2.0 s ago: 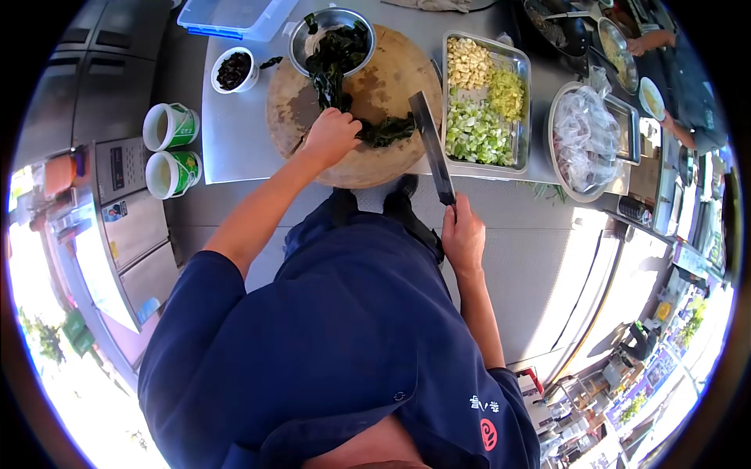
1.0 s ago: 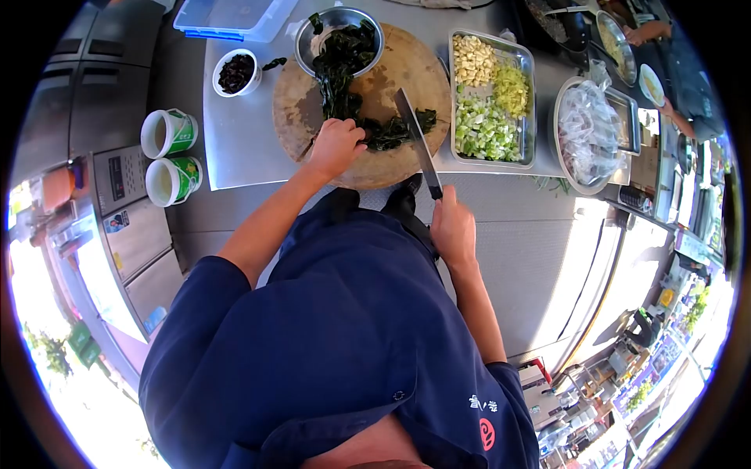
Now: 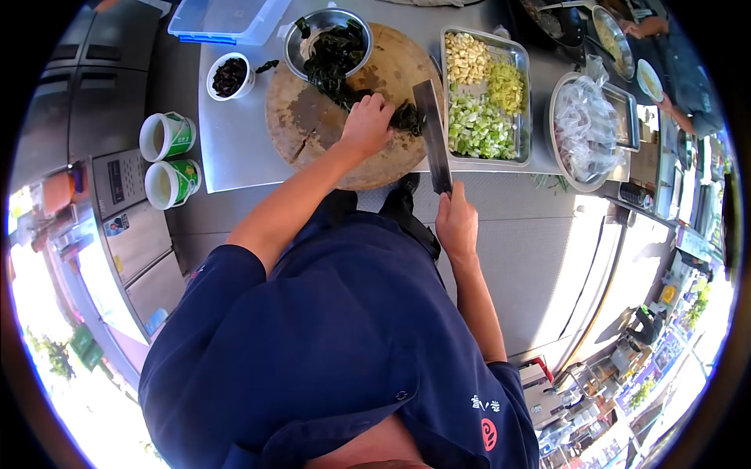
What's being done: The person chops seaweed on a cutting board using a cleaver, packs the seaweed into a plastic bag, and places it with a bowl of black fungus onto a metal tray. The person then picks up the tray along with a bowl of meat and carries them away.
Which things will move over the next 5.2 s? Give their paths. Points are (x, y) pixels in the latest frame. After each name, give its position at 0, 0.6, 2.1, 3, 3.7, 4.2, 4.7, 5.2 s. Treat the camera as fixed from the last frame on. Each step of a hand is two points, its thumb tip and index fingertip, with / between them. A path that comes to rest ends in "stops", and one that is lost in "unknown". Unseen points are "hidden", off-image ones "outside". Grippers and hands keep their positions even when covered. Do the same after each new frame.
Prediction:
steel cleaver: (433, 136) (413, 134) (372, 138) (399, 138) (403, 140) (407, 134) (394, 138) (378, 136)
bunch of dark green seaweed: (346, 91) (357, 103) (346, 107) (294, 40) (310, 104) (359, 120) (359, 125) (354, 125)
left hand: (390, 130)/(390, 113) (356, 138)/(358, 111) (340, 134)/(350, 117) (266, 24)/(274, 1) (288, 122)/(301, 105) (363, 141)/(357, 111) (345, 144)/(346, 126) (334, 149)/(332, 125)
right hand: (444, 197)/(449, 188) (435, 193)/(440, 184) (394, 192)/(401, 183) (426, 188)/(431, 175) (429, 191)/(431, 178) (428, 192)/(432, 177) (418, 194)/(423, 183) (408, 195)/(413, 184)

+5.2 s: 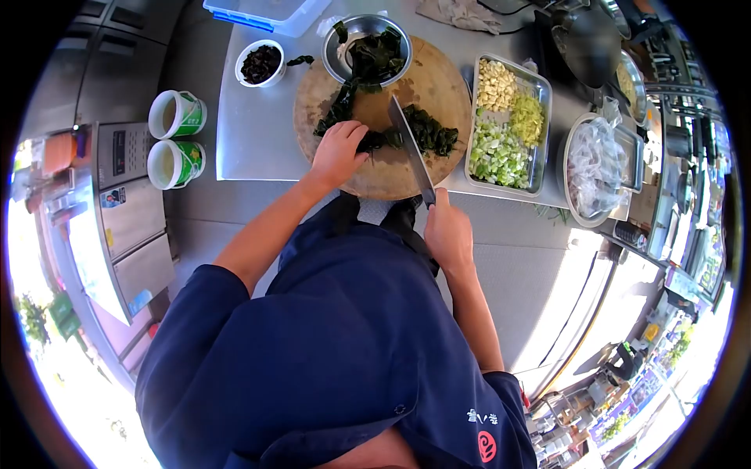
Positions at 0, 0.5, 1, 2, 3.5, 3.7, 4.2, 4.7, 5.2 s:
steel cleaver: (412, 149) (407, 157) (438, 151) (416, 152) (428, 158) (427, 158) (423, 158) (428, 159) (413, 150)
bunch of dark green seaweed: (387, 134) (382, 133) (398, 136) (389, 135) (347, 86) (330, 52) (340, 113) (393, 134) (388, 133)
left hand: (364, 154)/(366, 130) (359, 152)/(361, 133) (386, 151)/(390, 140) (367, 148)/(374, 120) (280, 64)/(290, 46) (222, 28)/outside (346, 97)/(351, 90) (379, 138)/(386, 112) (350, 138)/(356, 120)
right hand: (433, 211)/(439, 201) (428, 211)/(435, 202) (447, 208)/(454, 203) (426, 213)/(432, 206) (439, 210)/(447, 201) (438, 210)/(446, 202) (429, 215)/(437, 203) (427, 220)/(435, 211) (422, 212)/(429, 204)

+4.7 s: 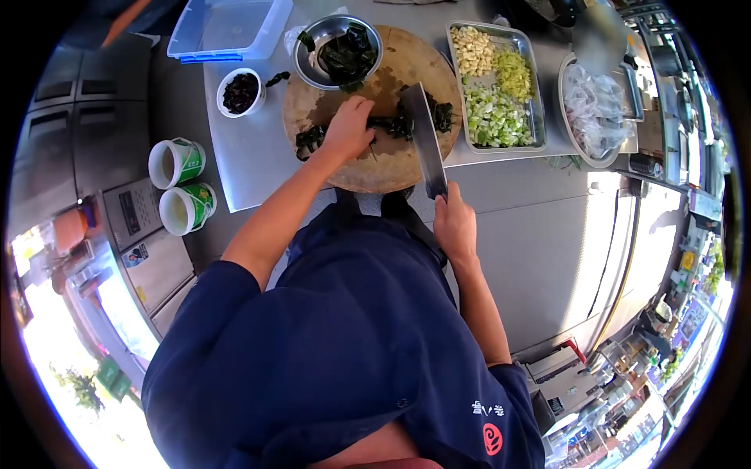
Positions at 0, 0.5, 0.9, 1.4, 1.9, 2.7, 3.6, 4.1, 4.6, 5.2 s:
steel cleaver: (425, 138) (408, 133) (391, 138) (385, 146) (421, 140) (388, 137) (435, 126) (375, 157) (420, 132) (422, 132)
bunch of dark green seaweed: (385, 123) (380, 124) (378, 123) (397, 121) (373, 129) (372, 133) (403, 118) (399, 116) (337, 44) (381, 54)
left hand: (372, 131)/(372, 104) (345, 138)/(345, 119) (337, 143)/(336, 124) (333, 142)/(331, 132) (365, 128)/(360, 120) (321, 155)/(316, 136) (360, 141)/(361, 120) (332, 60)/(344, 49) (313, 28)/(318, 15) (350, 16)/outside
right hand: (439, 199)/(445, 187) (432, 192)/(438, 182) (416, 195)/(424, 186) (408, 198)/(416, 191) (436, 192)/(443, 180) (419, 195)/(425, 187) (459, 178)/(460, 161) (415, 199)/(415, 189) (439, 181)/(441, 172) (441, 184)/(443, 171)

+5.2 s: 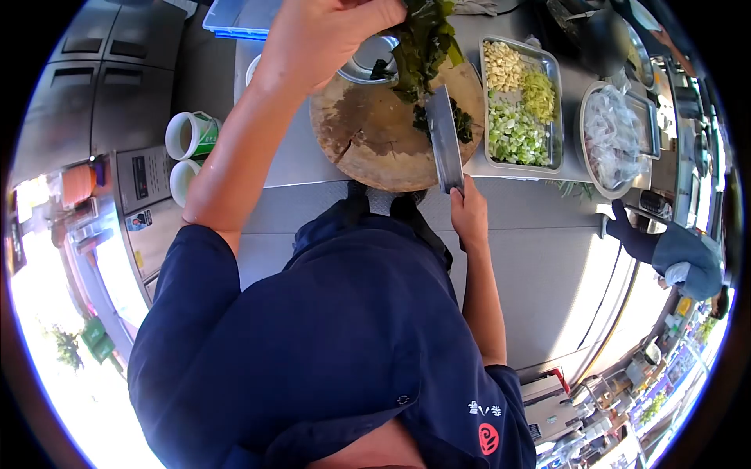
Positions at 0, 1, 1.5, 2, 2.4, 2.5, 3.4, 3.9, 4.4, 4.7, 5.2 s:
steel cleaver: (444, 137) (402, 130) (455, 156) (432, 139) (415, 143) (417, 141) (405, 150) (443, 146) (405, 139) (409, 143) (392, 145)
bunch of dark green seaweed: (425, 47) (363, 128) (420, 110) (402, 130) (405, 130) (404, 131) (411, 126) (417, 119) stops
left hand: (399, 9)/outside (329, 140)/(331, 125) (396, 111)/(405, 89) (347, 156)/(351, 142) (337, 159)/(337, 146) (337, 161)/(336, 148) (340, 157)/(340, 147) (383, 131)/(387, 115) (380, 149)/(380, 128) (371, 148)/(370, 134) (368, 148)/(367, 141)
right hand: (456, 190)/(459, 178) (428, 190)/(430, 180) (459, 209)/(463, 202) (446, 202)/(450, 190) (439, 205)/(442, 189) (442, 205)/(446, 189) (428, 200)/(435, 191) (450, 198)/(456, 192) (425, 197)/(430, 188) (432, 202)/(436, 191) (417, 197)/(422, 191)

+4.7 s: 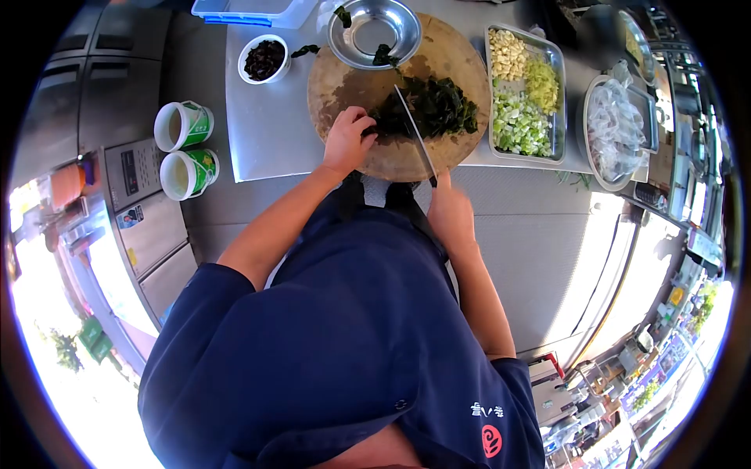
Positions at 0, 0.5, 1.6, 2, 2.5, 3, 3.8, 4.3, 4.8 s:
steel cleaver: (415, 132) (397, 134) (401, 142) (399, 148) (427, 137) (427, 136) (435, 139) (409, 135) (403, 145)
small strip of seaweed: (305, 50) (305, 50) (305, 50) (305, 50) (305, 50) (305, 50) (305, 50) (305, 50) (328, 47)
left hand: (374, 137)/(373, 123) (371, 137)/(371, 130) (369, 145)/(370, 137) (361, 55)/(364, 48) (369, 40)/(375, 37) (337, 18)/(344, 12) (396, 113)/(397, 100) (299, 77)/(299, 69) (314, 54)/(317, 43)
right hand: (439, 194)/(443, 183) (423, 189)/(428, 183) (428, 197)/(433, 190) (428, 197)/(431, 188) (446, 188)/(451, 183) (446, 190)/(449, 182) (451, 194)/(454, 183) (431, 190)/(434, 178) (430, 199)/(431, 187)

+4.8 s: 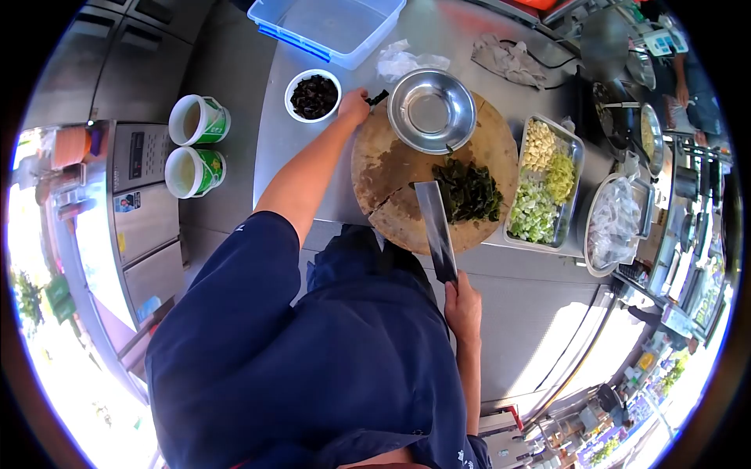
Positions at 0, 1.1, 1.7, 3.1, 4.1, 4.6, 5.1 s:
steel cleaver: (437, 230) (453, 227) (520, 224) (496, 184) (496, 185) (496, 186) (494, 214)
bunch of dark green seaweed: (468, 191) (468, 191) (469, 193) (451, 193) (451, 193) (451, 193) (461, 192)
small strip of seaweed: (377, 98) (419, 205) hidden hidden hidden hidden hidden
clear plastic bag: (405, 60) (405, 60) (405, 60) (405, 60) (444, 49) (465, 83) (465, 83)
left hand: (362, 102)/(366, 91) (399, 201)/(402, 189) (446, 191)/(450, 175) (374, 133)/(368, 130) (426, 38)/(426, 38) (435, 209)/(439, 180) (472, 209)/(467, 171)
right hand: (451, 283)/(453, 273) (459, 278)/(463, 267) (506, 273)/(514, 258) (501, 220)/(500, 227) (504, 253)/(505, 247) (501, 216)/(502, 223) (491, 246)/(490, 248)

